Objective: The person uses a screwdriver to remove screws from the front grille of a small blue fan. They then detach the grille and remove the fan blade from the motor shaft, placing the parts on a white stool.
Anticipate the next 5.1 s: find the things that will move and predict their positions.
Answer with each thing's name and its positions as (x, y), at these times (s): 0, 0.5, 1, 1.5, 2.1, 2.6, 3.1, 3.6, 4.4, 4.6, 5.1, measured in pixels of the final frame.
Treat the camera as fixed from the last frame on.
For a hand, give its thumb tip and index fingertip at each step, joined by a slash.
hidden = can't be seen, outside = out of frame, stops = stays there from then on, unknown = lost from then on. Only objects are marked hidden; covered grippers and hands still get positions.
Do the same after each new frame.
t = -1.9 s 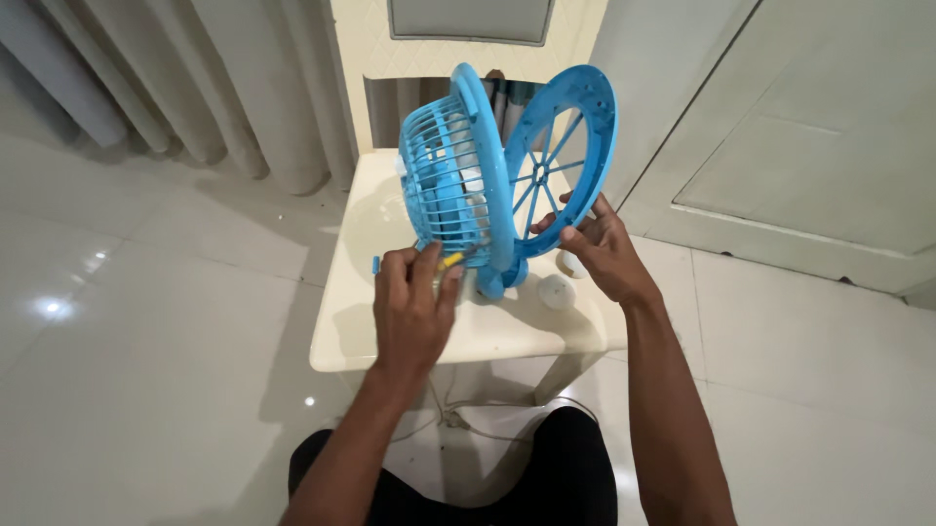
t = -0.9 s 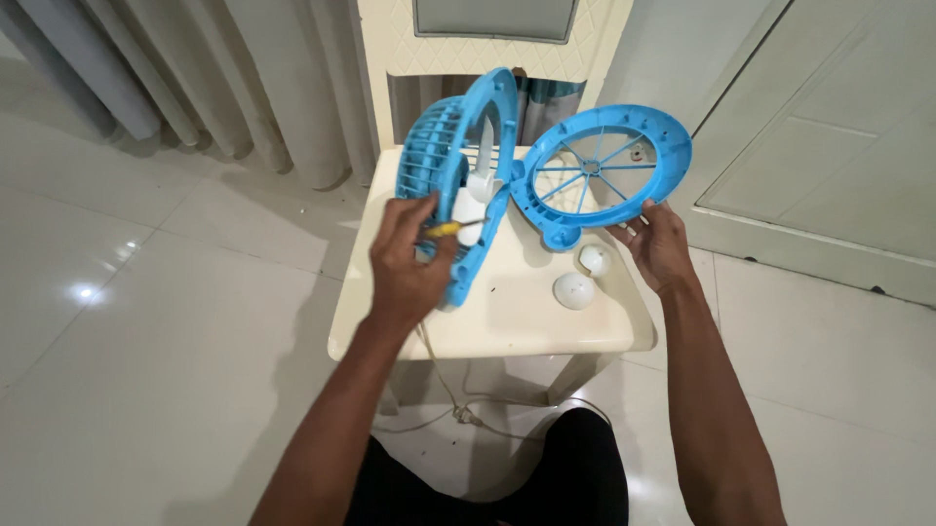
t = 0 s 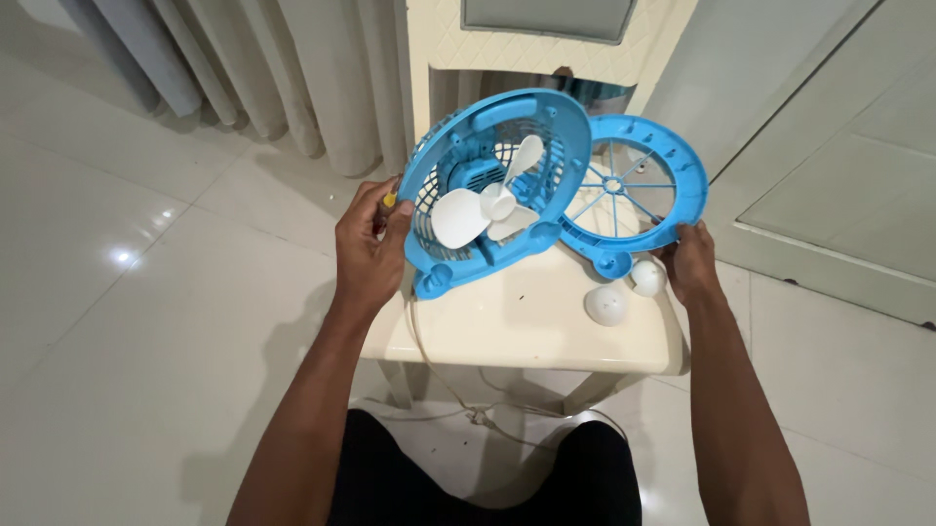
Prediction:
blue fan body with rear cage and motor: (494, 187) (492, 187) (489, 188) (484, 194) (493, 198) (523, 176) (524, 176) (534, 177) stops
round blue spoked front grille: (617, 187) (618, 205) (612, 205) (608, 198) (636, 185) stops
white three-blade fan propeller: (496, 203) (495, 203) (494, 205) (490, 211) (494, 220) (519, 197) (521, 198) (532, 197) (532, 206) stops
screwdriver with red and yellow handle: (388, 202) (385, 232) (384, 220) (371, 215) (360, 217) (390, 193) (362, 185) (330, 171) hidden hidden hidden
left hand: (411, 204)/(409, 181) (420, 234)/(408, 212) (409, 226)/(405, 215) (397, 225)/(395, 221) (399, 227)/(397, 226) (431, 195)/(430, 196) (407, 190)/(427, 193) (370, 181)/(387, 186) (427, 236)/(423, 229) (415, 225)/(414, 219) (481, 187)/(453, 126)
right hand: (681, 224)/(670, 217) (667, 242)/(674, 240) (661, 249)/(669, 243) (649, 245)/(673, 220) (652, 201)/(681, 188) (446, 225)/(451, 204) (426, 211)/(435, 198) (581, 210)/(581, 201) (615, 193)/(639, 166) (608, 209)/(651, 181) (504, 199)/(542, 199)

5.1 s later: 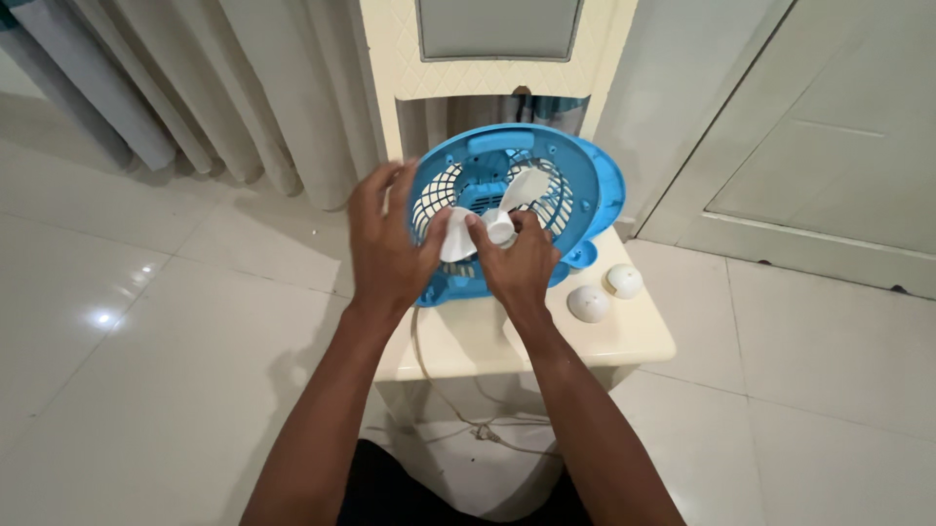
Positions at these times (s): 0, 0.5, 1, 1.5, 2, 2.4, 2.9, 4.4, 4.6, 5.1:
white three-blade fan propeller: (499, 226) (505, 223) (498, 232) (502, 229) (502, 224) (501, 224) (505, 264) (558, 297) (553, 305) (555, 278)
left hand: (443, 216)/(408, 164) (445, 165)/(405, 126) (406, 223)/(398, 205) (479, 202)/(496, 109) (462, 181)/(492, 107) (471, 184)/(493, 106) (449, 161)/(480, 89) (313, 262)/(300, 255) (331, 310)/(313, 302) (322, 308)/(308, 290)
right hand: (471, 223)/(508, 218) (479, 225)/(505, 216) (474, 228)/(503, 217) (478, 230)/(508, 219) (483, 229)/(504, 216) (484, 229)/(506, 219) (483, 252)/(503, 237) (552, 310)/(568, 281) (547, 304)/(566, 277) (541, 274)/(563, 253)

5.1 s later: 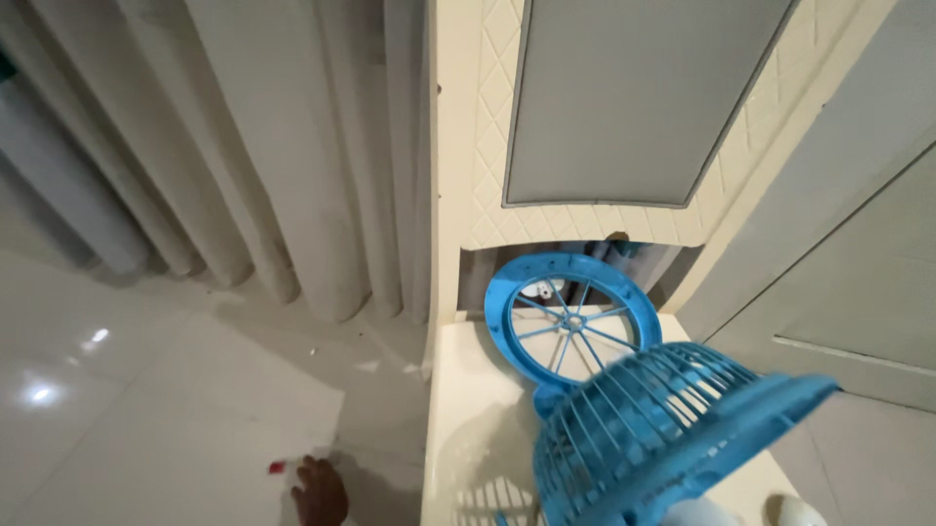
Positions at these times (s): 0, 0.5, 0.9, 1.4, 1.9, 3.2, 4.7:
blue fan body with rear cage and motor: (665, 435) (665, 435) (665, 435) (696, 452) (679, 486) outside outside
white three-blade fan propeller: (698, 514) outside outside outside (856, 454) (785, 395) outside
screwdriver with red and yellow handle: (290, 465) (328, 469) (380, 476) (519, 493) (505, 486) outside outside
left hand: (333, 474)/(316, 450) (336, 475)/(325, 465) (362, 445)/(353, 435) outside/(543, 472) (562, 505)/(542, 471) outside outside
right hand: (674, 504)/(700, 471) (653, 502)/(683, 472) outside/(699, 491) outside (854, 461)/(835, 447) (800, 388)/(789, 389) outside

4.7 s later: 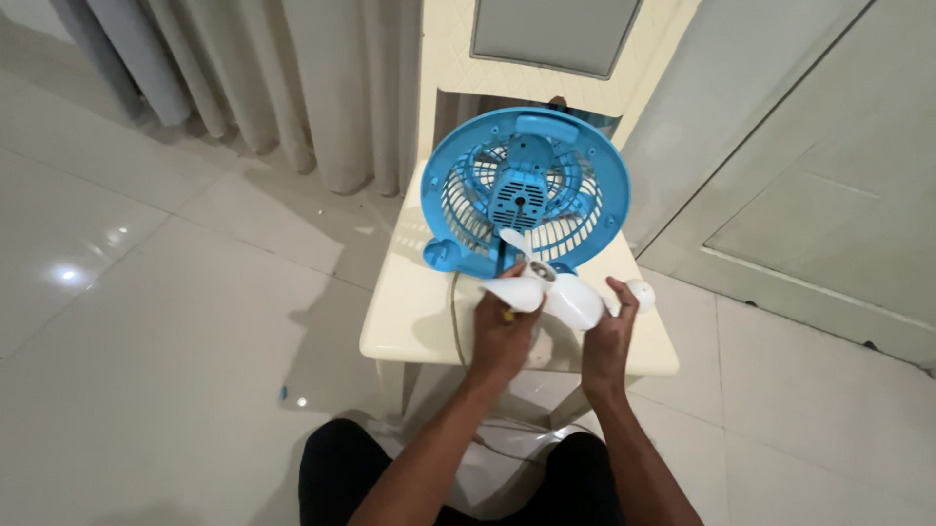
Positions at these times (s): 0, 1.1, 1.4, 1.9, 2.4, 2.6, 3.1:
blue fan body with rear cage and motor: (524, 193) (540, 173) (548, 177) (541, 185) (539, 194) stops
white three-blade fan propeller: (538, 281) (432, 280) (431, 282) (445, 280) (465, 255) (460, 244) (458, 251)
screwdriver with red and yellow handle: (509, 313) (394, 302) (393, 306) (411, 308) (425, 286) (415, 267) (414, 263)
left hand: (544, 297)/(527, 266) (408, 286)/(420, 269) (413, 290)/(420, 273) (441, 286)/(440, 260) (465, 272)/(451, 235) (452, 252)/(452, 228) (437, 247)/(456, 228)
right hand: (596, 306)/(613, 288) (587, 224)/(588, 214) (593, 230)/(591, 224) (585, 241)/(585, 230) (562, 264)/(575, 250) (550, 266)/(589, 239) (553, 247)/(588, 206)

